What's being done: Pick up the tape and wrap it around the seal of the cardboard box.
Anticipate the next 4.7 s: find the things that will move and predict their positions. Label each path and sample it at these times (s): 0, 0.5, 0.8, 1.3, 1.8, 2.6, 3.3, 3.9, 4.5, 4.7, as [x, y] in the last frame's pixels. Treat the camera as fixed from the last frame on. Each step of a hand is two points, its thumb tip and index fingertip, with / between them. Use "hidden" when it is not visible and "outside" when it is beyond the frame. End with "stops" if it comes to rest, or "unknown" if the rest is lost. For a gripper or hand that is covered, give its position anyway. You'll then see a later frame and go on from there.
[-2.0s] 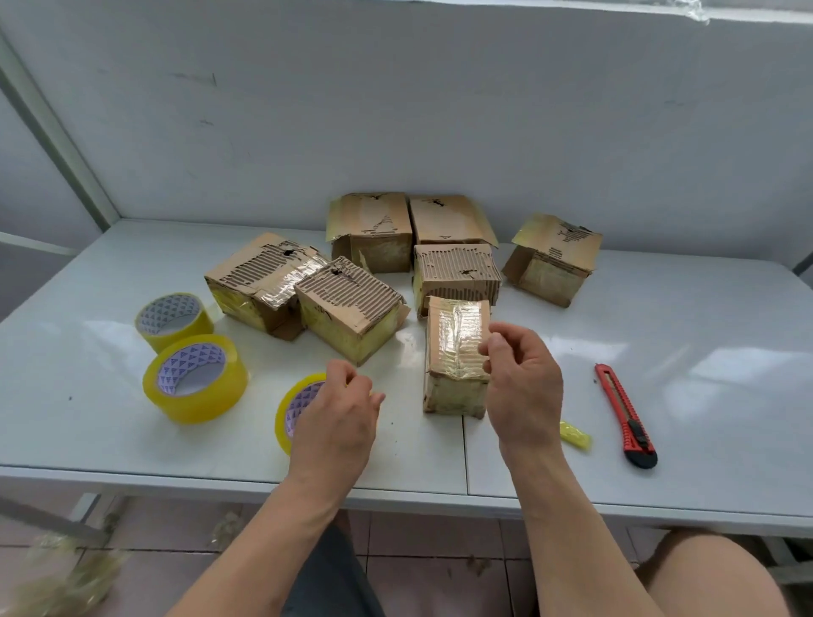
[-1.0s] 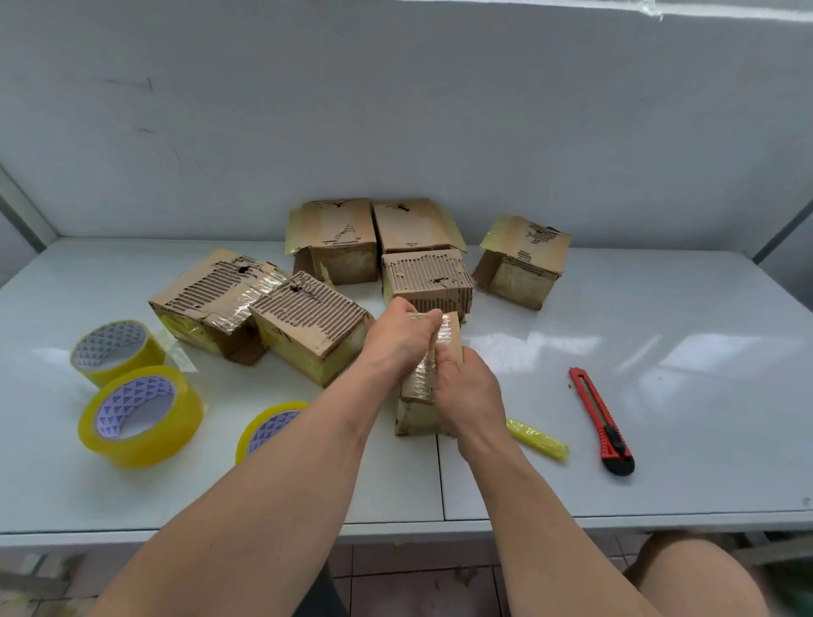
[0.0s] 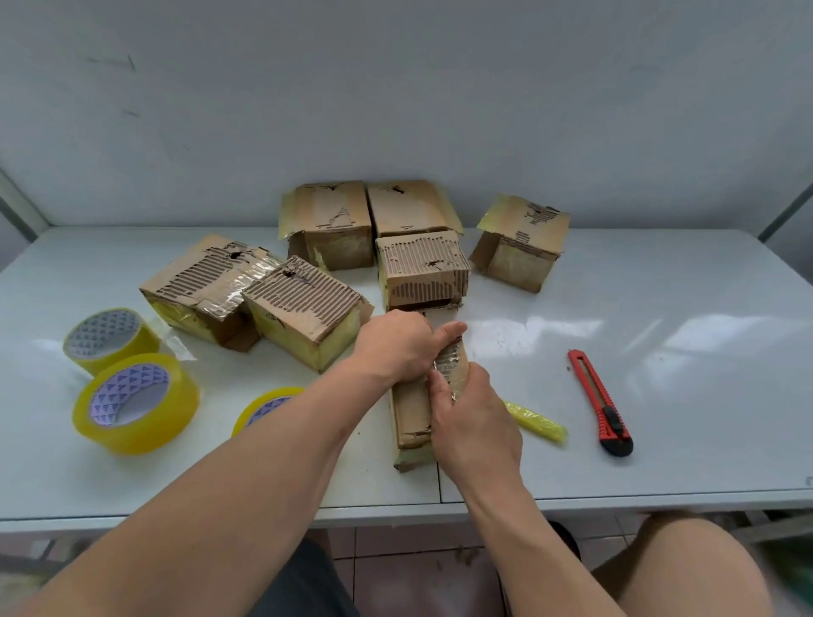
taped cardboard box with white label: [426, 401] [433, 397] [413, 403] [418, 406] [427, 405] [415, 403] [435, 399] [636, 352] [730, 309] [729, 306]
left hand: [463, 320]/[418, 353] [441, 290]/[421, 341] [443, 311]/[445, 324] [427, 318]/[408, 346] [425, 308]/[414, 340] [435, 320]/[413, 357] [390, 313]/[396, 339] [599, 319]/[567, 328] [706, 305]/[686, 311] [688, 303]/[675, 306]
right hand: [438, 364]/[454, 377] [444, 373]/[469, 362] [457, 372]/[447, 377] [437, 367]/[426, 382] [440, 382]/[436, 384] [431, 389]/[431, 387] [461, 384]/[464, 360] [670, 348]/[663, 333] [766, 298]/[758, 293] [772, 291]/[775, 286]

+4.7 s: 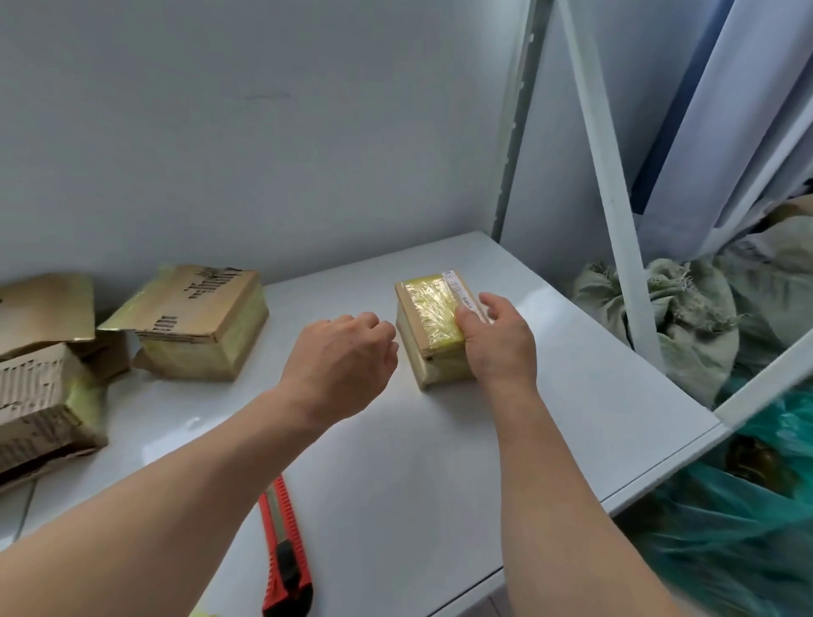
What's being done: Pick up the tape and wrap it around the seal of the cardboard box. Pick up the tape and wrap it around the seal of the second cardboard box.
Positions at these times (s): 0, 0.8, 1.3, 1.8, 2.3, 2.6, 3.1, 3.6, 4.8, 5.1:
cardboard box with corrugated top: [44, 415] [29, 403] [24, 525] outside outside outside outside outside outside outside
left hand: [383, 345]/[368, 355] outside outside outside outside outside outside outside outside outside
right hand: [463, 304]/[475, 294] [14, 406]/[56, 380] [27, 461]/[54, 453] outside outside outside outside outside outside outside

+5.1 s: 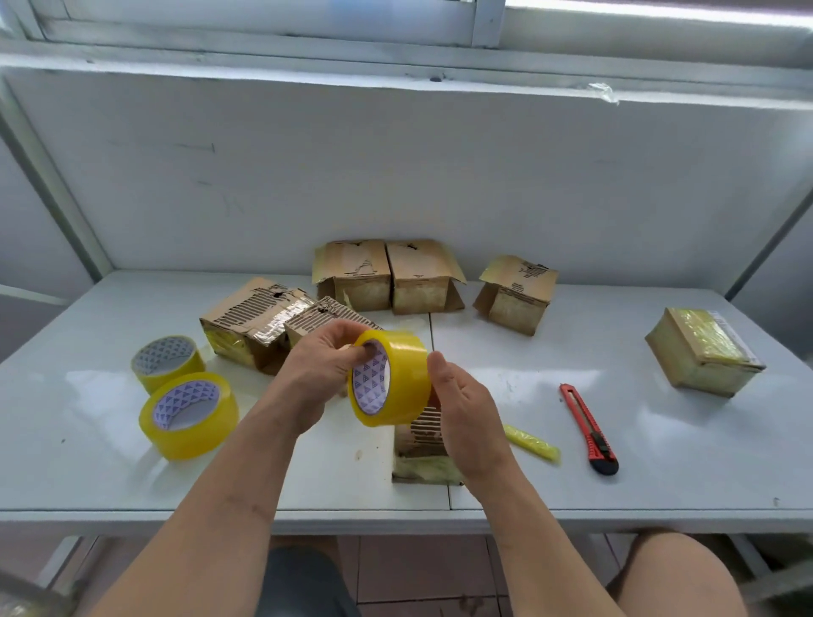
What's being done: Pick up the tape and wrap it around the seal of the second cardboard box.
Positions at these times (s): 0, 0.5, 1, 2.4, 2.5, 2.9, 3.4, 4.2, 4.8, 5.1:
cardboard box with corrugated top: [427, 435] [427, 435] [427, 435] [427, 427] [429, 430] [430, 429] [433, 434] [437, 434] [434, 389] [434, 387]
yellow tape roll: [387, 377] [440, 368] [459, 426] [463, 434] [468, 440] [463, 468] [456, 503] [450, 522] [449, 456] [452, 461]
left hand: [378, 348]/[378, 340] [439, 309]/[442, 318] [447, 338]/[446, 351] [457, 362]/[445, 377] [458, 363]/[445, 376] [459, 361]/[441, 375] [478, 376]/[449, 371] [482, 396]/[437, 361] [448, 343]/[427, 342] [449, 343]/[430, 342]
right hand: [432, 353]/[410, 386] [443, 338]/[433, 353] [438, 381]/[438, 398] [443, 390]/[443, 403] [446, 395]/[448, 408] [446, 417]/[449, 431] [439, 450]/[441, 461] [435, 484]/[441, 494] [442, 425]/[437, 438] [442, 418]/[436, 437]

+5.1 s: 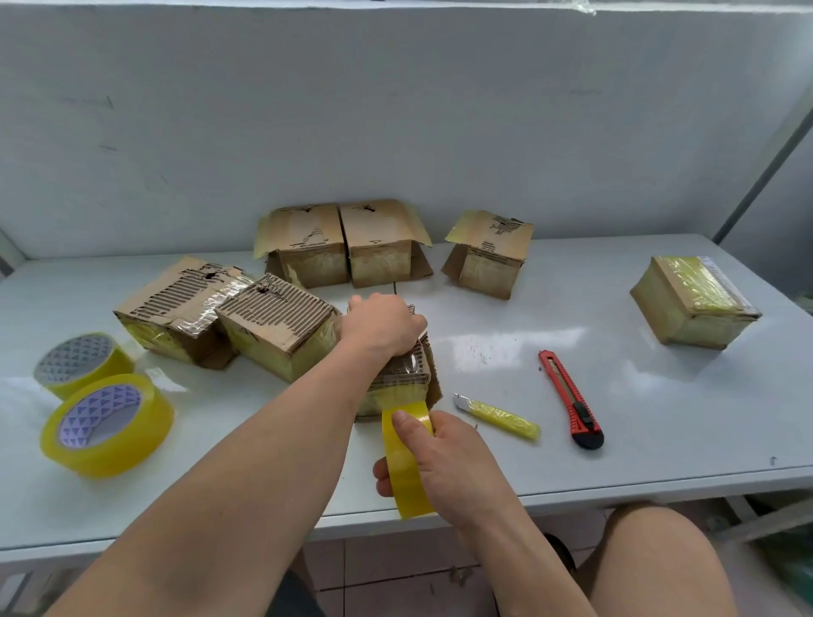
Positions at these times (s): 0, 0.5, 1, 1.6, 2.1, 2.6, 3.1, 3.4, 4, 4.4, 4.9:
yellow tape roll: [410, 457] [406, 464] [409, 465] [418, 464] [413, 465] [414, 464] [413, 461] [409, 463] [387, 480] [387, 480] [389, 488]
yellow-wrapped cutter blade: [498, 417] [498, 417] [498, 417] [489, 416] [477, 409] [446, 388] [473, 406] stops
left hand: [411, 315]/[391, 315] [426, 387]/[399, 319] [424, 377]/[401, 314] [397, 402]/[408, 422] [403, 405]/[405, 411] [397, 408]/[404, 408] [392, 408]/[395, 408] [394, 405]/[401, 403] [386, 413]/[389, 414] [388, 411]/[389, 413] [382, 408]/[392, 422]
right hand: [397, 408]/[391, 430] [385, 427]/[389, 432] [380, 424]/[387, 431] [485, 417]/[478, 397] [478, 401]/[481, 407] [439, 381]/[421, 373] [488, 399]/[465, 392] [436, 370]/[424, 332] [406, 390]/[391, 363] [380, 386]/[387, 366] [381, 381]/[391, 363]

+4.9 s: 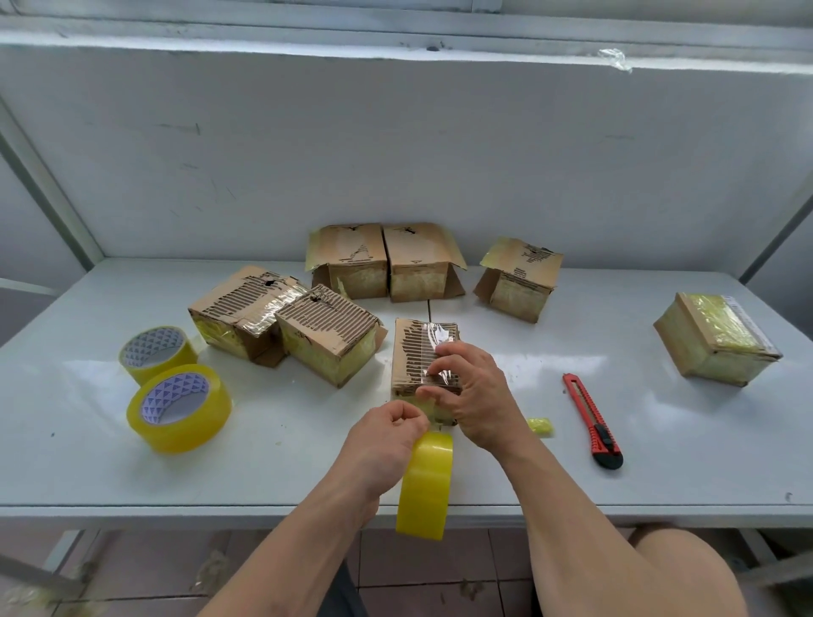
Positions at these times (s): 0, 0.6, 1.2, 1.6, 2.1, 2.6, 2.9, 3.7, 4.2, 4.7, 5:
yellow tape roll: [426, 483] [431, 422] [457, 402] [461, 368] [460, 365] [458, 363] [458, 364] [455, 362] [456, 365] [456, 388] [455, 429]
left hand: [422, 413]/[431, 425] [423, 358]/[426, 366] [436, 272]/[438, 277] [430, 283]/[432, 291] [428, 299]/[421, 302] [429, 321]/[422, 328] [426, 293]/[427, 300] [431, 306]/[424, 316] [450, 297]/[439, 321] [460, 311]/[433, 335] [465, 316]/[434, 333]
right hand: [420, 389]/[429, 374] [402, 431]/[418, 417] [433, 358]/[438, 370] [430, 330]/[438, 350] [429, 326]/[440, 344] [427, 322]/[439, 345] [425, 321]/[437, 342] [424, 317]/[436, 342] [427, 320]/[438, 344] [436, 348]/[440, 360] [442, 392]/[449, 402]

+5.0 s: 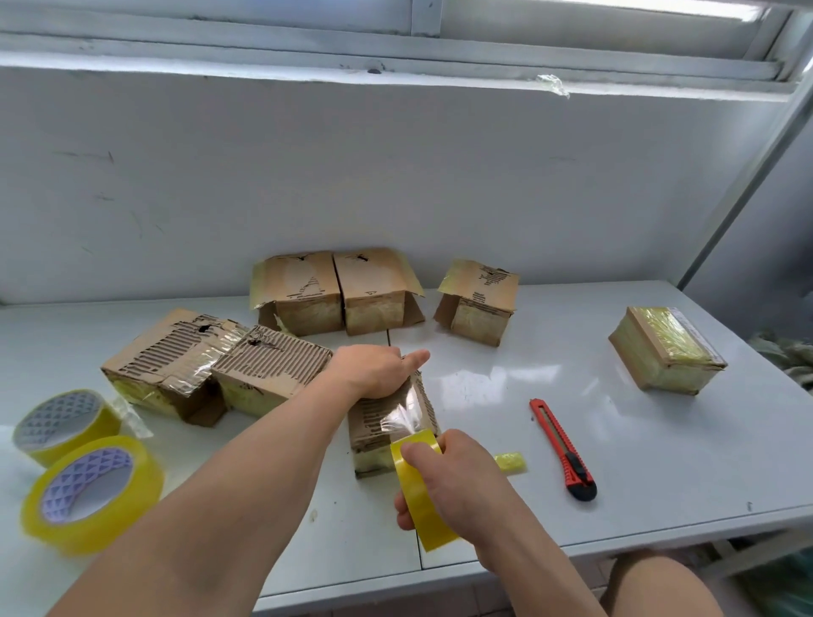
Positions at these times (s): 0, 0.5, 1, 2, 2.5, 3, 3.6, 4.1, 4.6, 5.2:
cardboard box with corrugated top: [391, 420] [398, 424] [395, 421] [397, 425] [403, 429] [410, 428] [412, 432] [407, 416] [401, 416] [399, 424]
yellow tape roll: [424, 490] [419, 495] [417, 503] [433, 523] [441, 543] [435, 510] [435, 517] [430, 491] [432, 508] [441, 515]
left hand: [427, 350]/[395, 368] [434, 358]/[399, 357] [450, 427]/[394, 360] [439, 398]/[408, 397] [452, 398]/[409, 411] [453, 364]/[397, 377] [471, 401]/[414, 373] [461, 399]/[417, 364] [448, 375]/[408, 357] [446, 379]/[398, 380]
right hand: [407, 448]/[416, 457] [408, 461]/[416, 474] [402, 478]/[406, 480] [416, 467]/[415, 495] [416, 482]/[418, 507] [416, 467]/[416, 478] [411, 471]/[413, 487] [411, 453]/[406, 467] [411, 462]/[411, 477] [403, 468]/[415, 478]

